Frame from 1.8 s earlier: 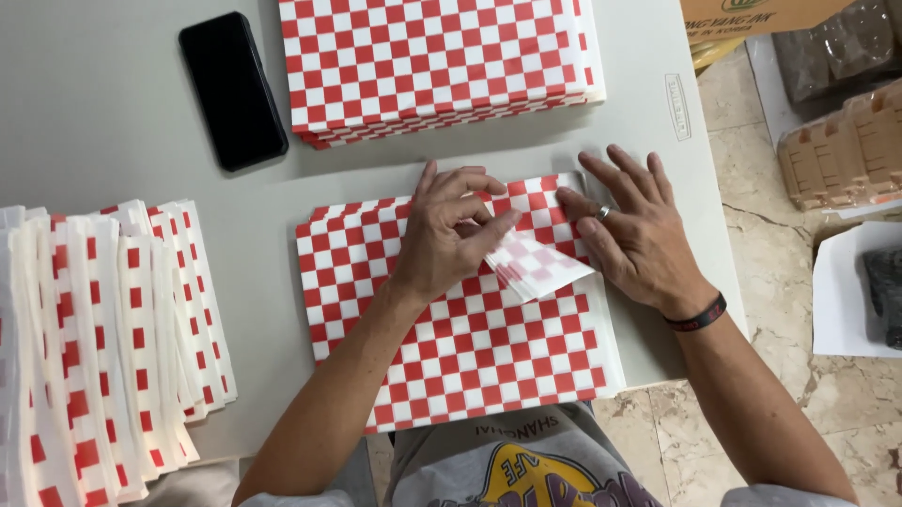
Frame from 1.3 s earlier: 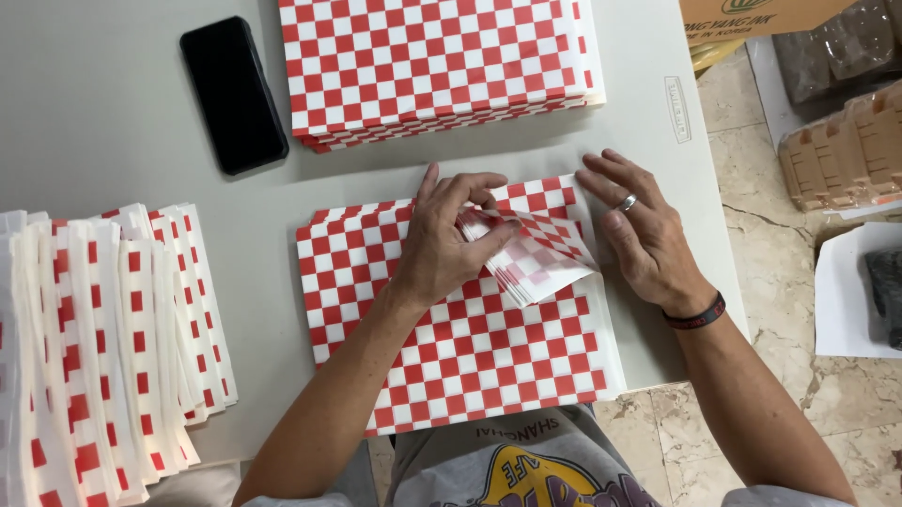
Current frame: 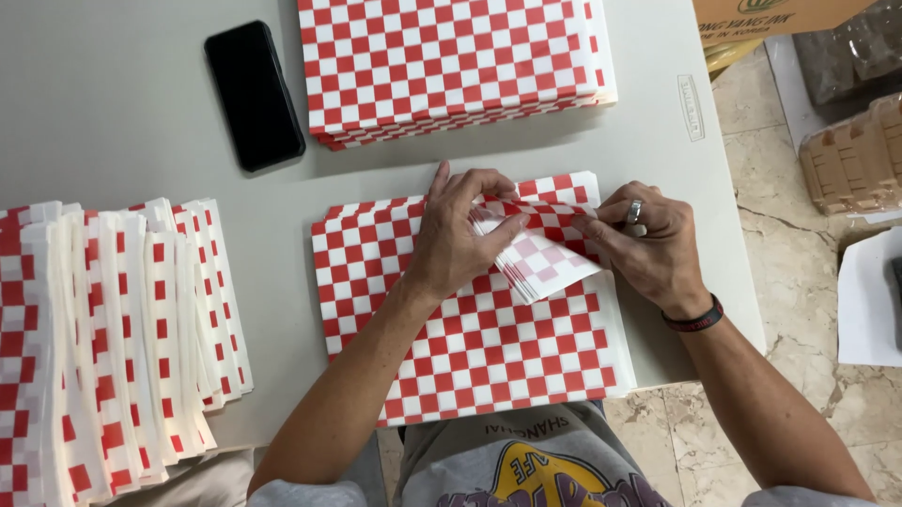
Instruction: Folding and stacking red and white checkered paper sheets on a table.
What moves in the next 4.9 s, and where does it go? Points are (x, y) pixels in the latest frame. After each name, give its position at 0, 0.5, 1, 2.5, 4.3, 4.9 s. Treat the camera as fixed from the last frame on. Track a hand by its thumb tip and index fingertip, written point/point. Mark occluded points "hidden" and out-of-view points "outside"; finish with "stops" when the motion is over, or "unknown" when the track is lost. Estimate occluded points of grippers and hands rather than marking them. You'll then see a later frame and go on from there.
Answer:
bunch of red and white checkered paper sheets: (483, 300) (483, 297) (485, 297) (455, 367) outside outside
left hand: (524, 220)/(514, 192) (518, 221)/(526, 206) (523, 215)/(510, 233) (426, 260)/(396, 186) (322, 361)/(270, 273) unknown
right hand: (580, 220)/(587, 229) (571, 236)/(584, 233) (586, 221)/(563, 194) (570, 235)/(589, 235) unknown

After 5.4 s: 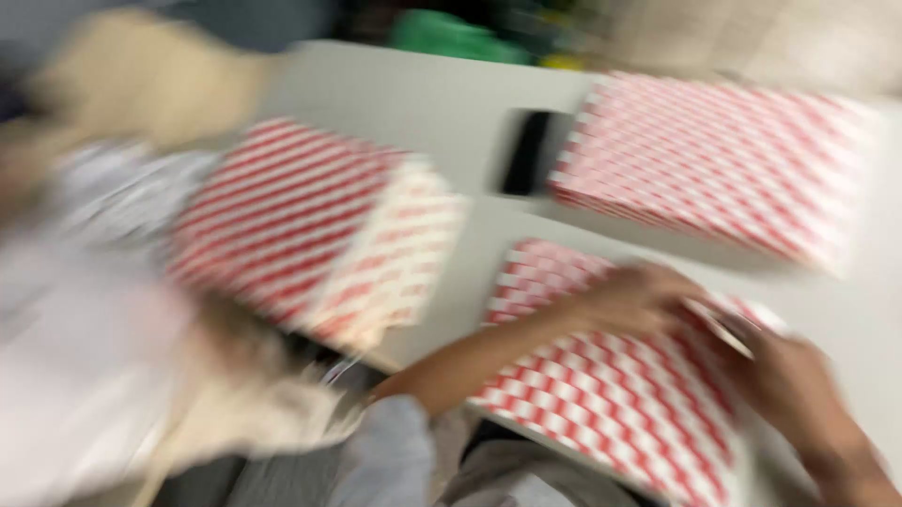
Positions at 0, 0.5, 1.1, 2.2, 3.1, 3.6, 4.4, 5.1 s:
bunch of red and white checkered paper sheets: (620, 373) (760, 378) (670, 233) (634, 221) (633, 212) (635, 226) (643, 235) (641, 234)
left hand: (681, 323)/(710, 300) (651, 280)/(665, 302) (668, 282)/(657, 294) (649, 287)/(666, 294) (668, 264)/(655, 291) (671, 290)/(673, 292) (671, 284)/(670, 287) (674, 277)/(644, 290)
right hand: (711, 349)/(712, 310) (782, 293)/(780, 312) (771, 276)/(762, 260) (752, 301)/(749, 270) (759, 295)/(751, 268) (746, 305)/(739, 276) (732, 310)/(729, 291) (758, 302)/(733, 291)

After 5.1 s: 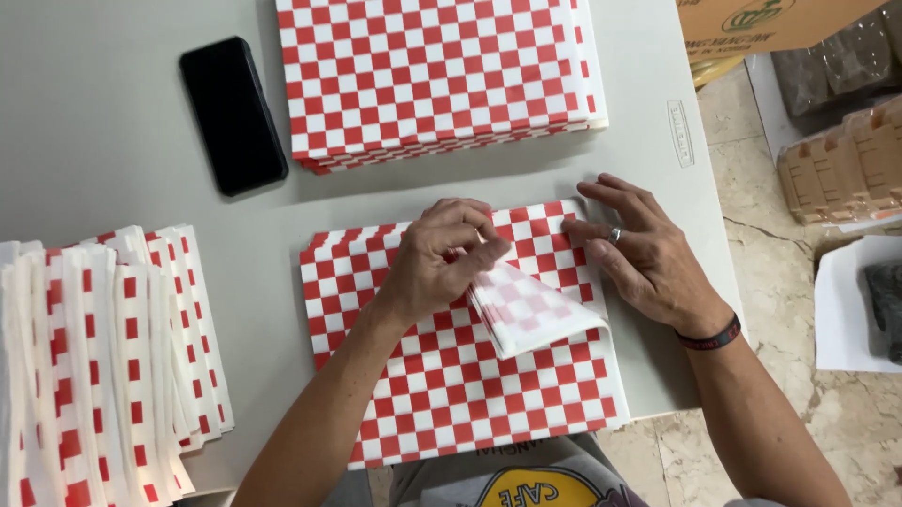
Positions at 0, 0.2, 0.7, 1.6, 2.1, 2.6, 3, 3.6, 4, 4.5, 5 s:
left hand: (509, 250)/(483, 269) (512, 257)/(488, 261) (510, 254)/(492, 246) (512, 254)/(496, 227) (517, 248)/(495, 256) (508, 251)/(493, 232) (514, 248)/(492, 255) (511, 251)/(497, 249) (511, 252)/(494, 256) (513, 247)/(497, 250) (513, 244)/(487, 259)
right hand: (598, 244)/(566, 228) (583, 253)/(560, 230) (606, 243)/(571, 210) (600, 253)/(580, 192) (586, 256)/(562, 230) (611, 245)/(574, 211) (587, 250)/(560, 224) (585, 260)/(588, 184) (613, 253)/(572, 214) (594, 259)/(561, 220) (599, 251)/(563, 222)

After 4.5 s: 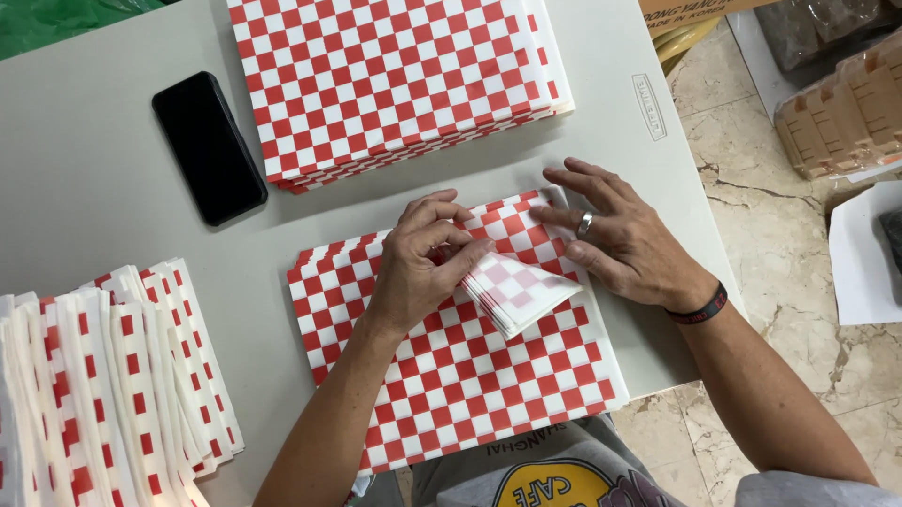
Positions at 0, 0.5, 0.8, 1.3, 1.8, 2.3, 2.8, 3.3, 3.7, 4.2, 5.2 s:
left hand: (489, 244)/(475, 248) (487, 240)/(466, 258) (490, 242)/(472, 250) (483, 239)/(461, 262) (489, 243)/(470, 251) (489, 239)/(467, 252) (485, 238)/(471, 238) (481, 237)/(470, 249) (469, 252)/(478, 207) (480, 263)/(487, 248) (483, 249)/(477, 250)
right hand: (566, 246)/(533, 211) (571, 237)/(536, 213) (567, 246)/(532, 216) (576, 235)/(537, 212) (589, 233)/(547, 189) (569, 238)/(534, 214) (579, 229)/(549, 214) (590, 224)/(558, 176) (563, 251)/(569, 237) (559, 279)/(557, 276) (560, 238)/(539, 207)

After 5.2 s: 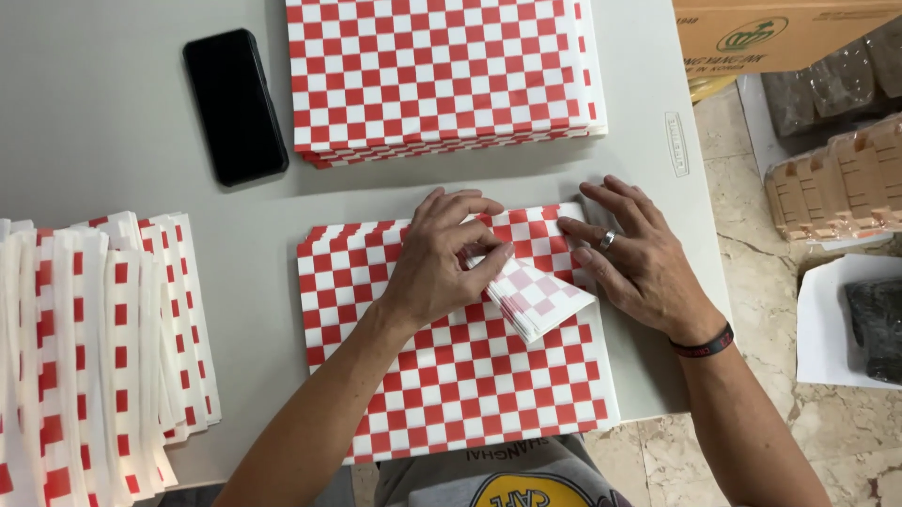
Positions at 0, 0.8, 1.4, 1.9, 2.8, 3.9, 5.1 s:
left hand: (505, 252)/(497, 252) (513, 248)/(488, 255) (511, 251)/(492, 251) (508, 251)/(514, 222) (511, 258)/(512, 239) (490, 234)/(514, 235) (519, 254)/(497, 233)
right hand: (582, 252)/(564, 220) (584, 251)/(560, 221) (575, 243)/(582, 248) (571, 246)/(585, 255) (575, 247)/(581, 252) (568, 301)/(552, 274) (639, 242)/(581, 203)

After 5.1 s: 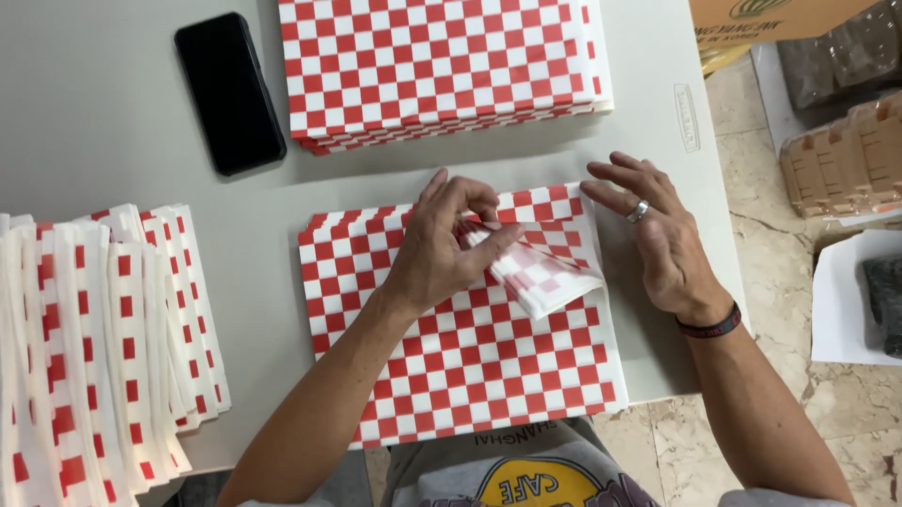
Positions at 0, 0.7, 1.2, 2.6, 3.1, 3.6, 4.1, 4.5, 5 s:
left hand: (521, 235)/(498, 215) (517, 235)/(493, 238) (516, 229)/(486, 245) (519, 228)/(495, 237) (517, 224)/(491, 235) (517, 228)/(496, 207) (517, 222)/(494, 233) (515, 227)/(496, 213) (517, 225)/(492, 237)
right hand: (646, 220)/(584, 182) (586, 236)/(562, 208) (602, 218)/(570, 197) (592, 232)/(564, 200) (600, 223)/(569, 205) (623, 223)/(585, 183) (593, 230)/(564, 208) (625, 215)/(588, 175) (602, 226)/(571, 207)

